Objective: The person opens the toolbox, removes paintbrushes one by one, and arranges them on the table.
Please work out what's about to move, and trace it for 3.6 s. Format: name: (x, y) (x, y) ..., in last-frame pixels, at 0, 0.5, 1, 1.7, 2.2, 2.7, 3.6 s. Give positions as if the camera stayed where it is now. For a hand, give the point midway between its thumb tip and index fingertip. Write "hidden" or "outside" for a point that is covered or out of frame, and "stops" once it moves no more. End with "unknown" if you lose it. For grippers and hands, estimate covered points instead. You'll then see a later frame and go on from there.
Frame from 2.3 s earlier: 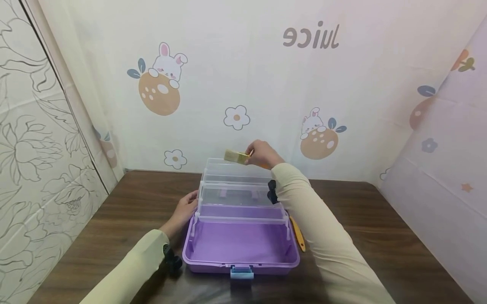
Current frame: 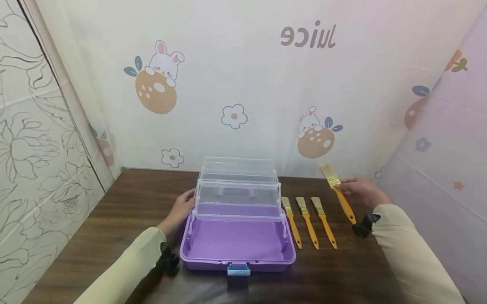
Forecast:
wide paintbrush with orange handle: (338, 193) (344, 201) (344, 212) (342, 219) stops
right hand: (344, 187) (352, 197) (354, 207) (351, 215) stops

